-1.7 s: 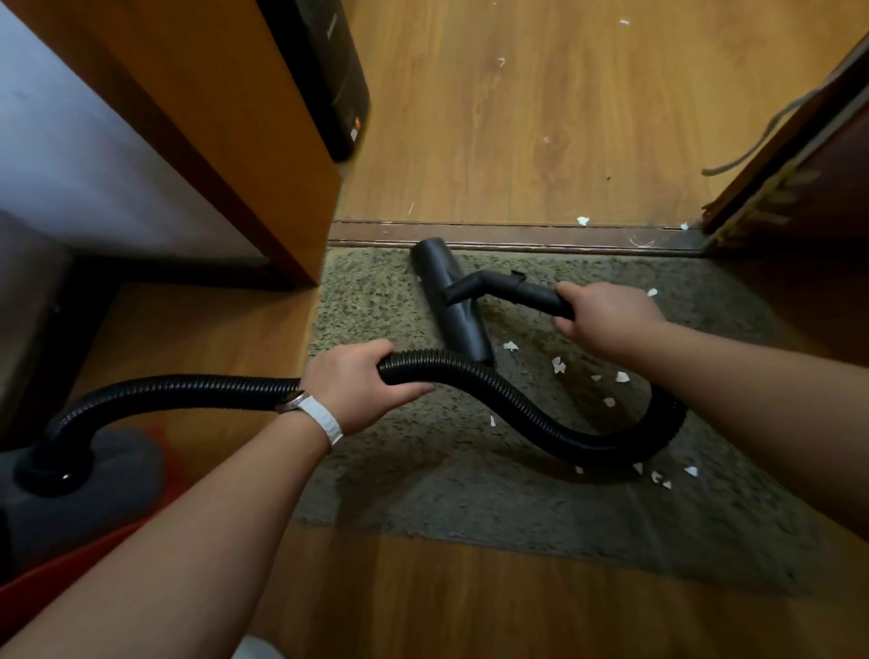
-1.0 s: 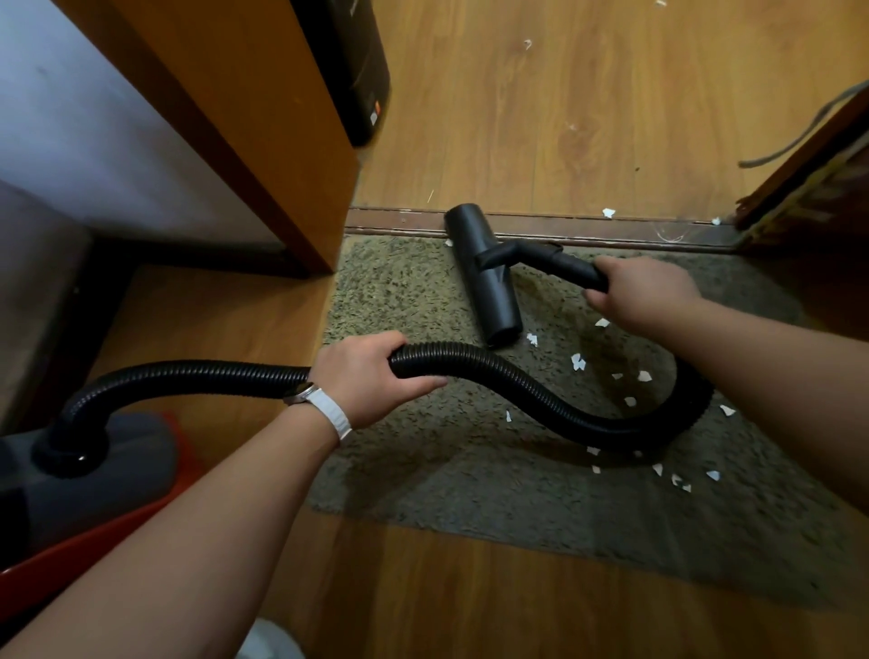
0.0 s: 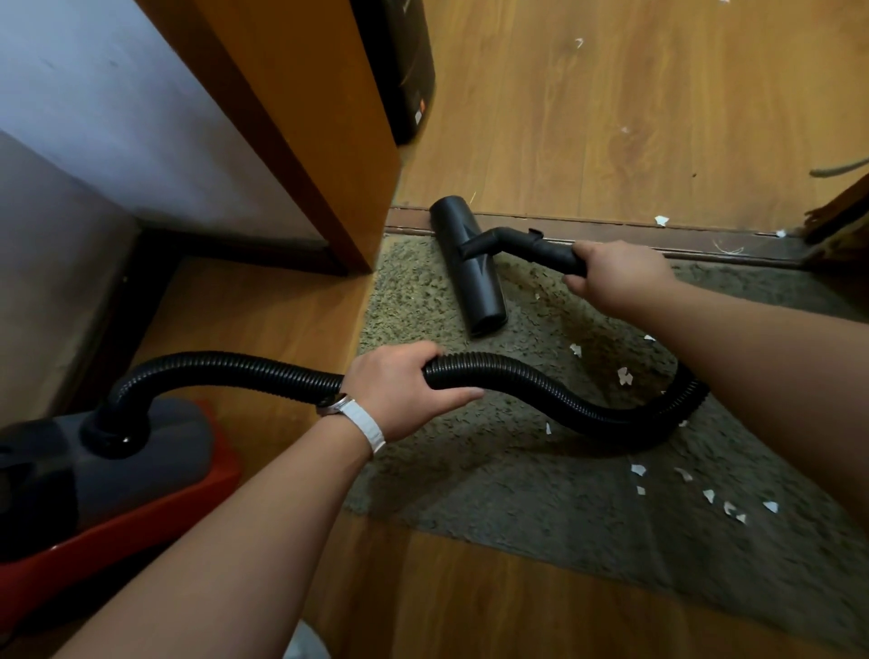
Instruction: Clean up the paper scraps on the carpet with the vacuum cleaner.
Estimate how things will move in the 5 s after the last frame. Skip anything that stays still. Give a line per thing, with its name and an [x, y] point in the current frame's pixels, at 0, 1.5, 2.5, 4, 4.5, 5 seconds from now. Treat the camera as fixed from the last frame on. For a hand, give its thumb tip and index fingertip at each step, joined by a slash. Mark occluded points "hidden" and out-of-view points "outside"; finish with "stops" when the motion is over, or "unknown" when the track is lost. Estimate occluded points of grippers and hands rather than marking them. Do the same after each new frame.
black vacuum hose with floor nozzle: [530, 383] [607, 443] [649, 537] [660, 493] [666, 503] [700, 512]
left hand: [481, 384]/[437, 379] [534, 416]/[486, 395] [574, 496]/[523, 459] [606, 497]/[533, 454] [608, 489]/[542, 444] [624, 483]/[573, 449]
right hand: [567, 273]/[579, 264] [703, 375]/[717, 361] [735, 454]/[752, 443] [793, 400]/[800, 387] [741, 416]/[751, 401] [831, 426]/[843, 415]

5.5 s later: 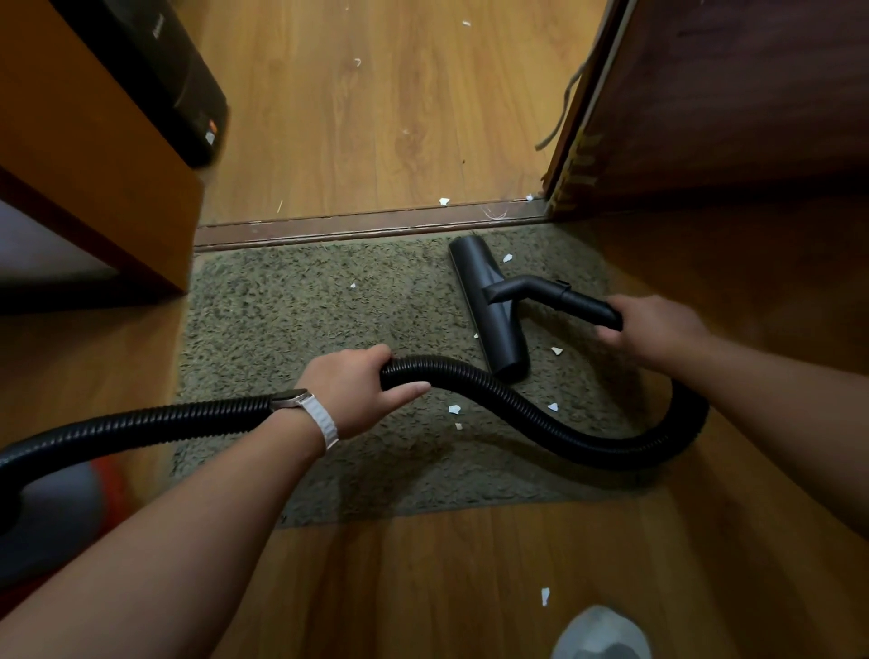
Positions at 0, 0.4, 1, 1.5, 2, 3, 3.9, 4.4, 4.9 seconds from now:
black vacuum hose with floor nozzle: [494, 395] [494, 399] [502, 398] [493, 399] [493, 395] [493, 399] [504, 416] [503, 406] [493, 406]
left hand: [426, 380]/[387, 374] [432, 384]/[385, 382] [432, 387]/[390, 380] [428, 382]/[388, 375] [430, 382]/[392, 372] [428, 387]/[393, 375] [435, 401]/[398, 388] stops
right hand: [596, 325]/[606, 315] [585, 331]/[595, 322] [608, 331]/[613, 318] [578, 333]/[587, 324] [594, 319]/[603, 308] [575, 330]/[581, 318] [598, 349]/[601, 333] [610, 330]/[620, 320] [579, 321]/[587, 309]

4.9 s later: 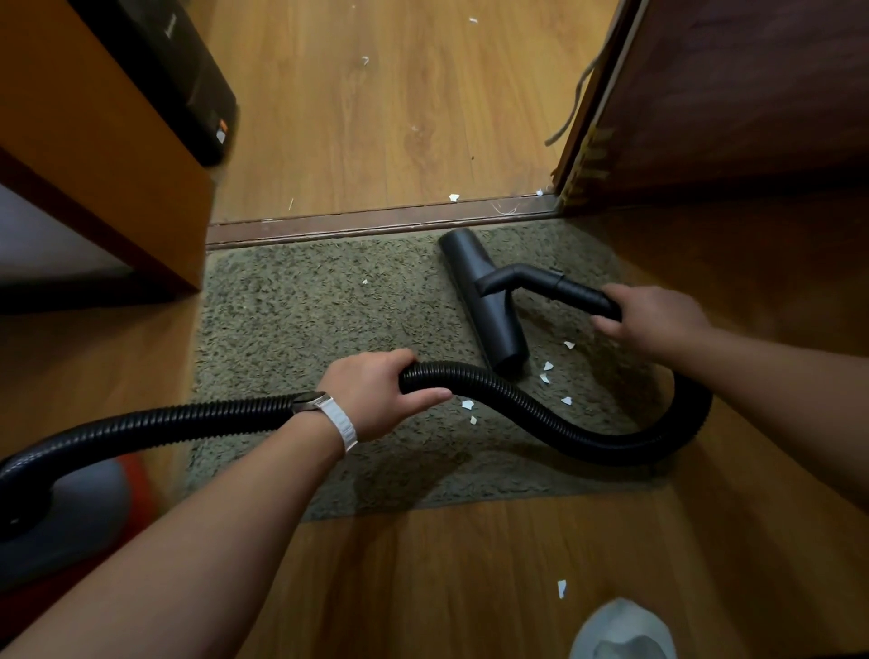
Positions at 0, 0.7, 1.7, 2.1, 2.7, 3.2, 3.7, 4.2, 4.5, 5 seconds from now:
black vacuum hose with floor nozzle: [509, 399] [497, 385] [404, 371] [386, 372] [424, 360] [446, 361] [454, 379] [502, 413] [496, 426] [505, 426]
left hand: [450, 389]/[410, 376] [436, 372]/[402, 362] [335, 360]/[307, 359] [322, 367]/[294, 366] [354, 352]/[323, 352] [383, 349]/[351, 345] [393, 368]/[361, 358] [436, 402]/[404, 386] [435, 412]/[401, 396] [439, 414]/[401, 399]
right hand: [594, 315]/[602, 302] [578, 302]/[589, 291] [459, 289]/[471, 281] [422, 281]/[436, 273] [517, 269]/[528, 260] [528, 272]/[538, 264] [520, 302]/[525, 289] [603, 336]/[604, 320] [545, 356]/[550, 342] [591, 346]/[600, 333]

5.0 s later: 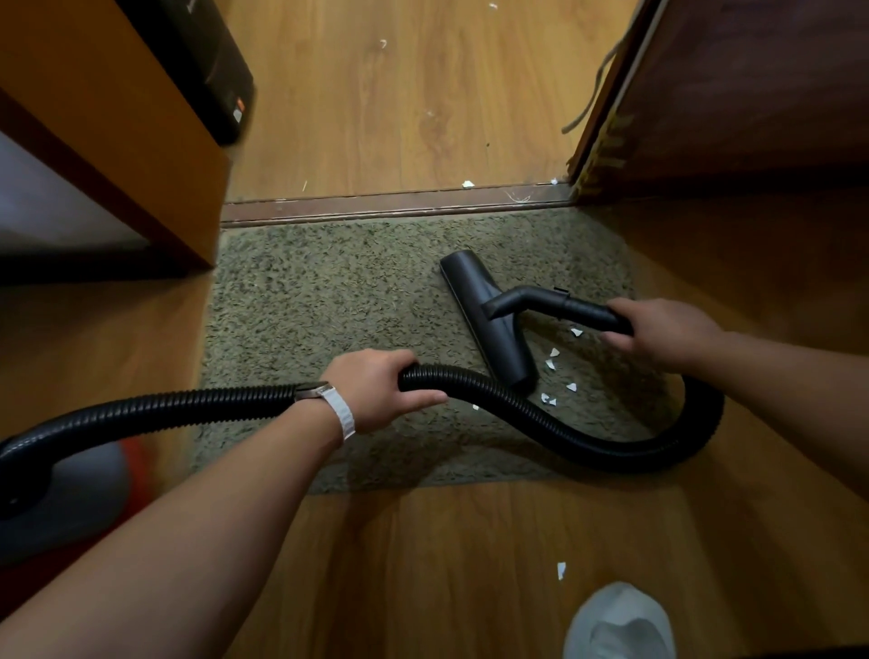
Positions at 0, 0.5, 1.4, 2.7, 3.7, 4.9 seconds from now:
black vacuum hose with floor nozzle: [511, 408] [513, 450] [519, 442] [551, 427] [561, 432] [567, 439]
left hand: [447, 392]/[409, 377] [439, 436]/[413, 404] [447, 437]/[412, 413] [489, 401]/[453, 377] [500, 407]/[456, 378] [502, 415]/[462, 385]
right hand: [600, 332]/[609, 320] [589, 370]/[586, 354] [626, 353]/[622, 336] [677, 398]/[689, 393] [692, 401]/[700, 397] [721, 406]/[722, 401]

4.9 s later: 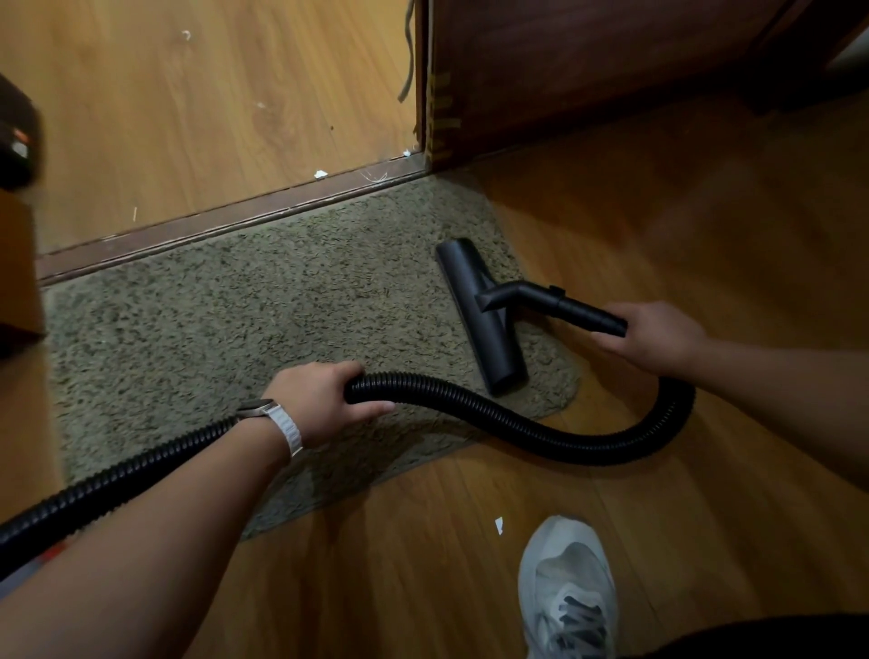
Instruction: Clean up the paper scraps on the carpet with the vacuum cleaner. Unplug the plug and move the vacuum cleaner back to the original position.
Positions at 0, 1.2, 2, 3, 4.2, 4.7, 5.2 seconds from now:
black vacuum hose with floor nozzle: [468, 406] [468, 414] [359, 442] [326, 435] [177, 525] stops
left hand: [394, 406]/[356, 385] [392, 417]/[357, 394] [282, 452]/[255, 417] [251, 440]/[211, 425] outside outside outside
right hand: [594, 334]/[596, 327] [578, 320]/[584, 317] [389, 359]/[394, 344] [351, 349]/[361, 333] outside outside outside

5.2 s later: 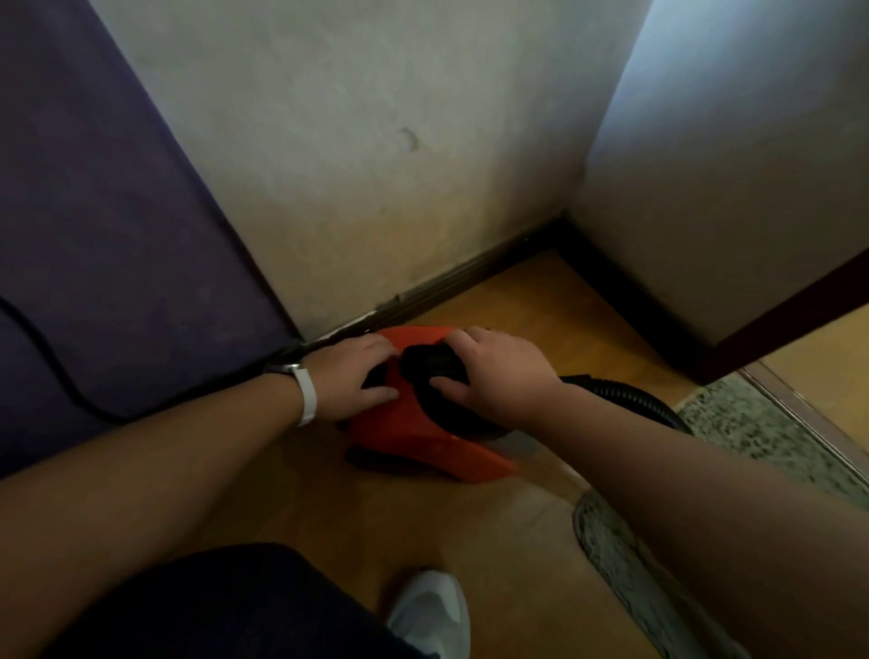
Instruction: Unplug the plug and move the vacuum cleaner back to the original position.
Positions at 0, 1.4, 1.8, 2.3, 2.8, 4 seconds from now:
left hand: [399, 392]/[400, 351] [395, 370]/[393, 338] [342, 314]/[325, 275] unknown
right hand: [429, 376]/[447, 349] [445, 369]/[455, 351] [431, 324]/[436, 291] unknown

